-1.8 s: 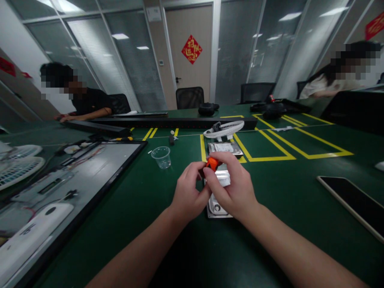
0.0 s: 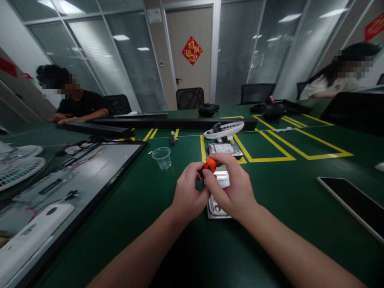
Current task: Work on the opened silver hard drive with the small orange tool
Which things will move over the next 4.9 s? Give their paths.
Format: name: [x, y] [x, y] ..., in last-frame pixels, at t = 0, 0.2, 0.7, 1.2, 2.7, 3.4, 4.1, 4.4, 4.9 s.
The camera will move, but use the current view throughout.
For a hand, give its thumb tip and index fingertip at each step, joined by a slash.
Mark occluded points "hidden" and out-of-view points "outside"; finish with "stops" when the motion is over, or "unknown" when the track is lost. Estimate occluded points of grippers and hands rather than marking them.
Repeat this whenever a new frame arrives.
right hand: [208, 173]/[208, 159] [210, 173]/[206, 153] [208, 173]/[208, 155] [208, 172]/[206, 156] stops

